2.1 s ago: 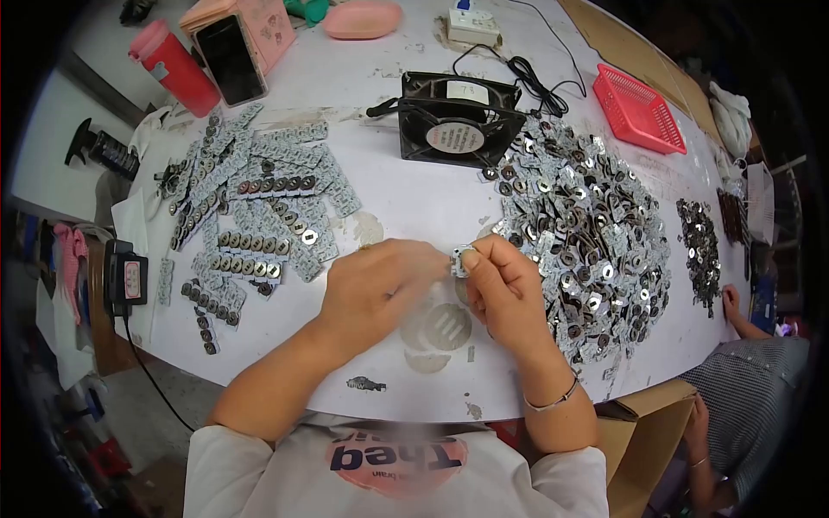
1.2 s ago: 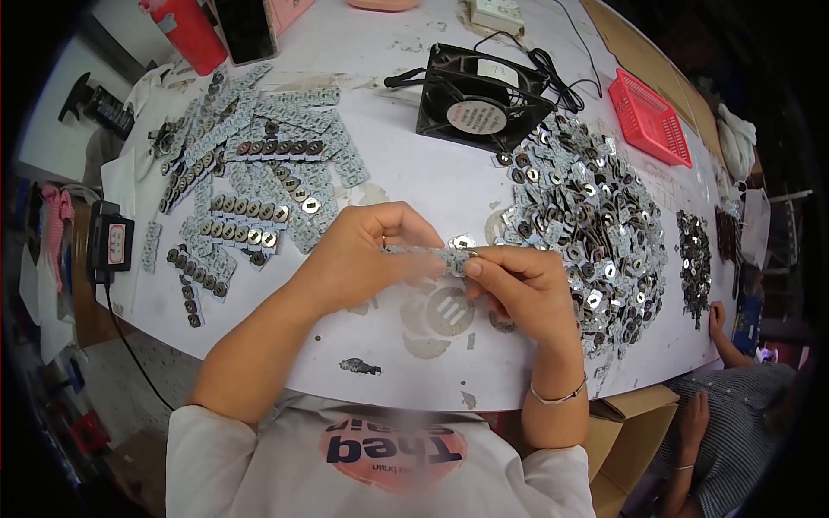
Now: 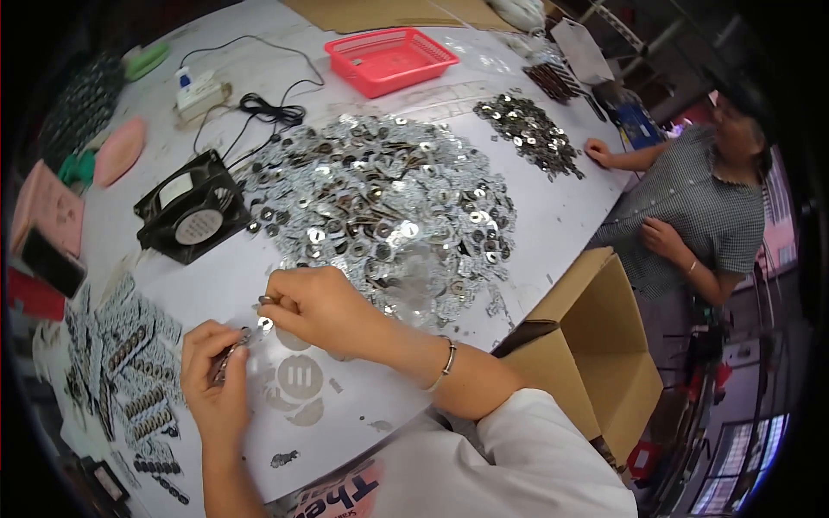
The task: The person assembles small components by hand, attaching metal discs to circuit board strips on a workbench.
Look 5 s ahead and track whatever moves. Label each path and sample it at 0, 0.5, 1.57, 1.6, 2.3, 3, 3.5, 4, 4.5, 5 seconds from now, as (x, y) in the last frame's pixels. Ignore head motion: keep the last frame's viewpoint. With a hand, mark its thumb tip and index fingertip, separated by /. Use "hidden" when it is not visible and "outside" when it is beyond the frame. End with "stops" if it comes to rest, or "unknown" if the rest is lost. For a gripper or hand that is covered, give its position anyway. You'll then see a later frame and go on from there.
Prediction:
circuit board strip with metal discs: (231, 355) (239, 357) (240, 345) (241, 343) (238, 351) (249, 329) (257, 332) (262, 345) (267, 348) (265, 334)
small metal disc: (267, 300) (263, 338) (272, 297) (276, 292) (272, 298) (269, 304) (266, 314) (274, 319) (280, 329) (275, 306)
right hand: (267, 310)/(279, 303) (271, 352)/(277, 354) (271, 308)/(284, 317) (272, 305)/(285, 312) (255, 347)/(263, 351) (268, 321)/(278, 328) (268, 323)/(277, 336) (285, 325)/(284, 319) (286, 339)/(288, 342) (279, 319)/(284, 332)

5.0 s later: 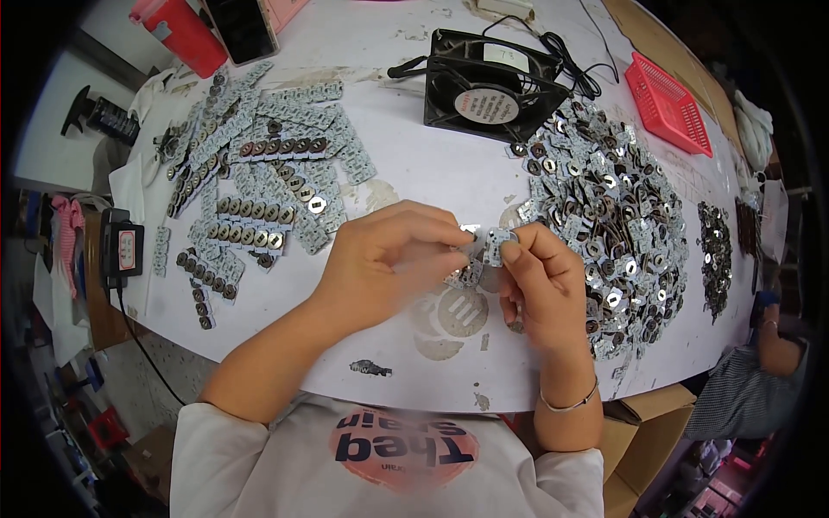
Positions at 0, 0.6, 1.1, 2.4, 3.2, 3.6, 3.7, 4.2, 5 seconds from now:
circuit board strip with metal discs: (477, 254) (478, 258) (468, 270) hidden hidden hidden hidden hidden hidden
small metal disc: (509, 238) (500, 238) (487, 262) hidden hidden hidden hidden hidden hidden
left hand: (450, 262)/(454, 244) (453, 260)/(465, 245) (457, 266)/(462, 249) (484, 305)/(503, 231) (529, 337)/(556, 265) (562, 398)/(590, 380) (584, 378)/(609, 360) (617, 366)/(635, 345) (344, 245)/(345, 205)
right hand: (503, 252)/(498, 267) (498, 248)/(498, 265) (487, 277)/(483, 280) (713, 352)/(719, 336) unknown

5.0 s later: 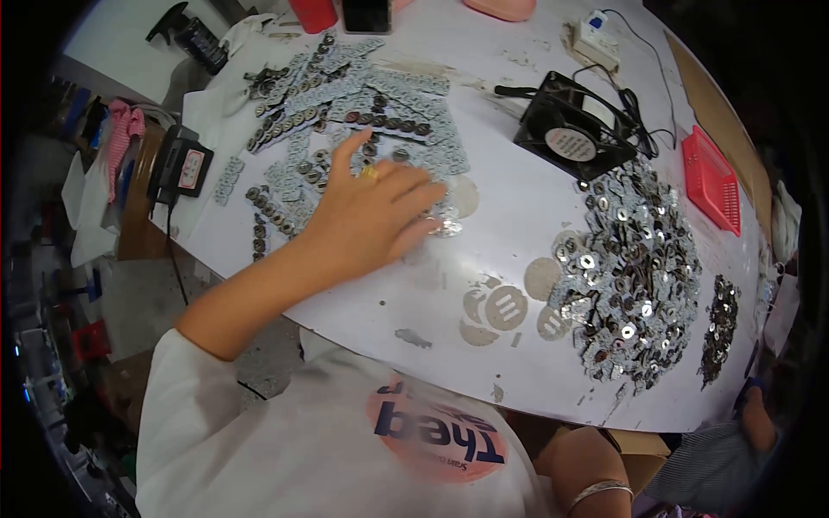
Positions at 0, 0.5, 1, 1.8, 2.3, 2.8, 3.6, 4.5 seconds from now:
circuit board strip with metal discs: hidden hidden hidden (511, 244) (503, 259) (498, 266) (520, 259) (508, 265)
pile of circuit board strips: (347, 140) (349, 162) (361, 162) (370, 161) stops
small metal disc: hidden hidden hidden (575, 251) (545, 269) (546, 276) (548, 262) (549, 277)
left hand: (421, 224)/(433, 190) (410, 124)/(409, 102) (340, 101)/(330, 86) (502, 261)/(524, 223) (506, 265)/(521, 248) (502, 274)/(506, 262) (516, 265)/(523, 250) (514, 273)/(518, 258)

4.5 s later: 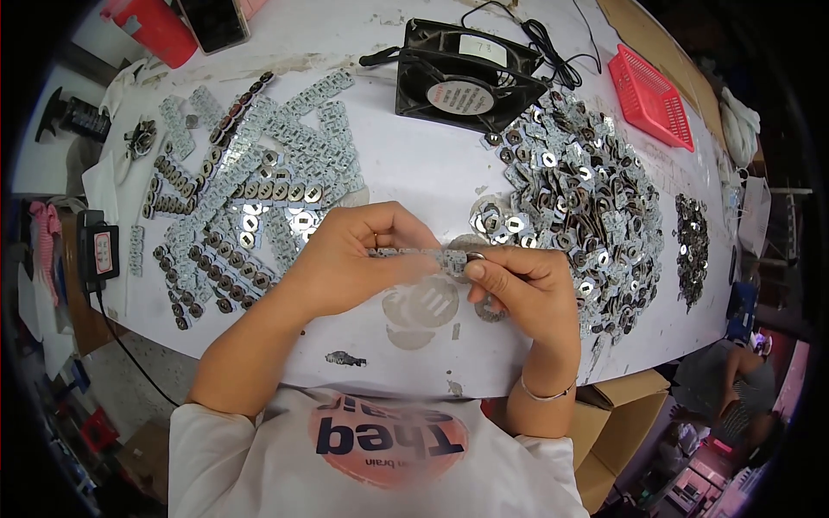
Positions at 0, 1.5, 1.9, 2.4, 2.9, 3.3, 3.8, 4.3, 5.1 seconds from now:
circuit board strip with metal discs: (421, 258) (425, 244) (421, 259) (443, 246) (449, 248) (430, 250) (437, 250) (452, 249) (434, 238)
small metal disc: (474, 258) (512, 223) (467, 264) (484, 233) (491, 230) (489, 233) (487, 235) (484, 238) (508, 224)
left hand: (427, 268)/(429, 248) (439, 254)/(451, 231) (427, 266)/(426, 250) (433, 251)/(442, 235) (438, 252)/(452, 240) (431, 258)/(433, 241) (426, 269)/(429, 253) (425, 248)/(435, 232) (438, 249)/(443, 232)
right hand: (476, 267)/(466, 266) (514, 230)/(514, 242) (472, 272)/(461, 273) (482, 239)/(474, 256) (487, 238)/(481, 256) (488, 257)/(488, 258) (466, 254)/(456, 274) (479, 246)/(466, 254) (505, 235)/(510, 240)

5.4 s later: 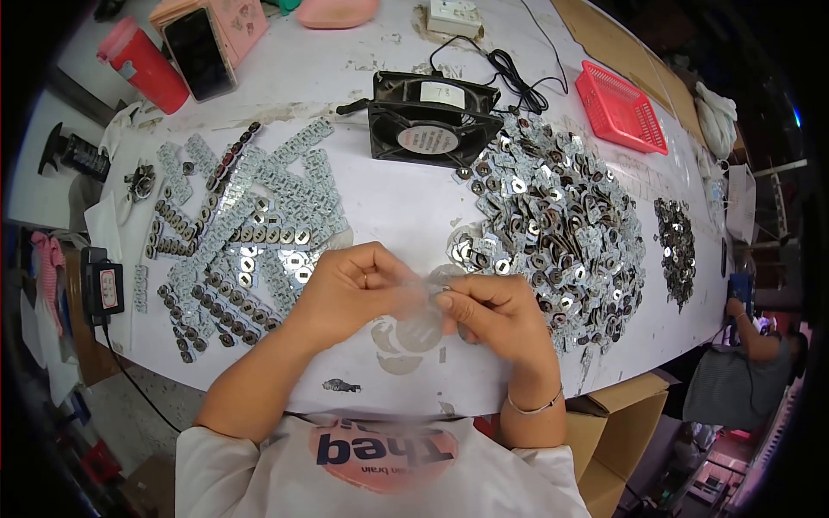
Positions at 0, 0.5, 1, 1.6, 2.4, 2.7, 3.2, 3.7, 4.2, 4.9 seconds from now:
circuit board strip with metal discs: (425, 290) (429, 281) (439, 281) (432, 292) hidden hidden hidden hidden hidden hidden
circuit board strip with metal discs: hidden hidden hidden hidden hidden hidden (278, 229) (368, 284) (410, 278) (377, 297)
small metal disc: (442, 291) (446, 272) (457, 265) (447, 282) (502, 254) (510, 242) (449, 271) (442, 274) hidden hidden
left hand: (410, 295)/(409, 281) (408, 284)/(414, 270) (418, 290)/(426, 277) (410, 295)/(426, 276) (408, 283)/(409, 264) (282, 261)/(280, 230) (302, 231)/(293, 192) (351, 299)/(369, 267) (386, 261)/(396, 229) (371, 291)/(366, 280)
right hand: (446, 298)/(443, 308) (445, 275)/(445, 292) (467, 271)/(467, 281) (447, 291)/(440, 304) (498, 259)/(499, 269) (510, 246)/(513, 256) (445, 282)/(445, 281) (438, 290)/(436, 282) (457, 285)/(446, 277) (417, 306)/(420, 314)

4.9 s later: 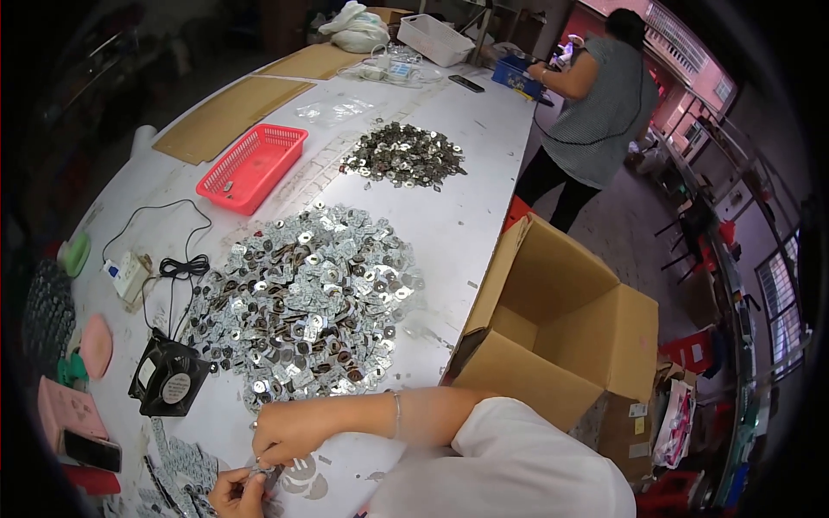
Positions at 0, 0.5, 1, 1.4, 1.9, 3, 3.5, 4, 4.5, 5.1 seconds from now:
circuit board strip with metal discs: (256, 477) (254, 478) (247, 465) (253, 450) (252, 453) (250, 458) (258, 452) (260, 462) (252, 453) (259, 449)
small metal disc: hidden hidden hidden hidden (254, 428) (253, 428) (259, 424) (272, 440) (254, 431) (258, 426)
left hand: (255, 476)/(253, 472) (254, 476)/(253, 476) (250, 474)/(243, 469) (256, 460)/(244, 455) (251, 460)/(239, 452) (252, 461)/(243, 456) (259, 459)/(249, 449) (261, 462)/(256, 454) (254, 461)/(243, 452) (258, 459)/(250, 449)
right hand: (266, 463)/(282, 460) (261, 467)/(277, 464) (252, 454)/(261, 446) (258, 438)/(270, 436) (257, 434)/(265, 440) (255, 433)/(265, 439) (264, 430)/(272, 436) (275, 442)/(277, 445) (259, 437)/(267, 443) (260, 426)/(269, 432)

